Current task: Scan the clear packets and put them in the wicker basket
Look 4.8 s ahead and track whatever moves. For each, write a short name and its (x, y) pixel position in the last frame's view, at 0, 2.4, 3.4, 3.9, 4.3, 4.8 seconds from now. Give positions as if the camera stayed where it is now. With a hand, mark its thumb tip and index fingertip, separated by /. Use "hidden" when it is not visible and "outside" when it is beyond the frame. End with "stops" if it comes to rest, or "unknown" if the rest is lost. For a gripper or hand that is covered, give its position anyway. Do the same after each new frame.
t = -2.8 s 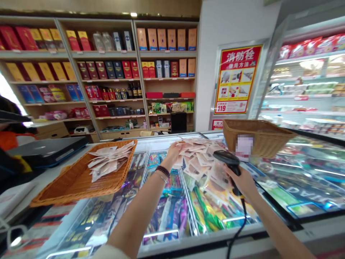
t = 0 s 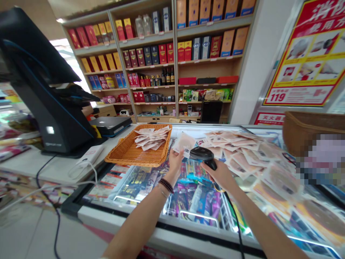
black handheld barcode scanner: (204, 155) (204, 145) (202, 146) (204, 146) (204, 147) (215, 152)
clear snack packet: hidden hidden hidden hidden (155, 130) (186, 146)
left hand: (185, 147)/(179, 145) (151, 147)/(147, 136) (153, 147)/(150, 143) unknown
right hand: (201, 162)/(207, 170) (200, 151)/(204, 157) (198, 153)/(202, 158) (199, 152)/(203, 158) (200, 154)/(204, 159) (210, 158)/(217, 167)

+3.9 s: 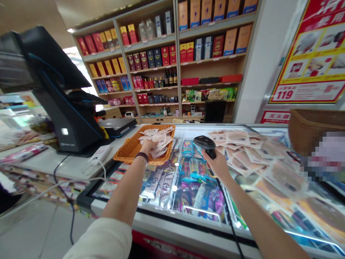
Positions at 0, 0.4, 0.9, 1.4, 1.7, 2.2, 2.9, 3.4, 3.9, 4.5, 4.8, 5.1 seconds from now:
black handheld barcode scanner: (206, 145) (206, 145) (217, 150) (209, 154) (210, 152) (264, 146) (274, 149) (221, 144) (206, 146) (208, 145) (208, 151) (205, 153)
clear snack packet: hidden (159, 130) (189, 145) (187, 144) (187, 143) (206, 134) (240, 138) hidden hidden hidden hidden hidden
clear snack packet: hidden hidden hidden hidden hidden hidden hidden hidden (163, 141) (184, 137) (183, 144) (182, 144)
right hand: (202, 151)/(205, 156) (202, 152)/(206, 157) (212, 156)/(219, 164) (206, 161)/(213, 168) (207, 159)/(213, 167) (254, 151)/(261, 160) (264, 152)/(268, 161) (214, 149)/(220, 156) (201, 151)/(205, 156) (203, 151)/(208, 156) (204, 156)/(211, 165) (201, 159)/(208, 168)

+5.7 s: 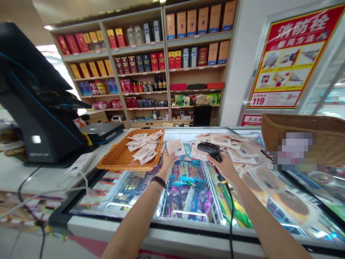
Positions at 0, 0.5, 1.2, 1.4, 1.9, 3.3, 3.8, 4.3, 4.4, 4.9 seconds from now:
black handheld barcode scanner: (211, 150) (266, 152) (218, 146) (199, 145) (197, 148) (200, 149) (196, 153) (193, 155) (194, 153) (240, 151)
clear snack packet: (176, 148) (216, 133) hidden hidden hidden hidden hidden hidden hidden hidden
clear snack packet: hidden hidden hidden hidden hidden (161, 133) (176, 147) (174, 146) (174, 147) (190, 138)
left hand: (176, 150)/(172, 147) (216, 134)/(213, 131) (174, 146)/(176, 145) (151, 148)/(152, 144) unknown
right hand: (206, 155)/(212, 162) (256, 153)/(263, 162) (212, 150)/(217, 158) (194, 150)/(199, 156) (191, 154)/(197, 159) (194, 153)/(199, 160) (192, 159)/(198, 166) (190, 161)/(197, 168) (191, 159)/(198, 167) (233, 156)/(238, 165)

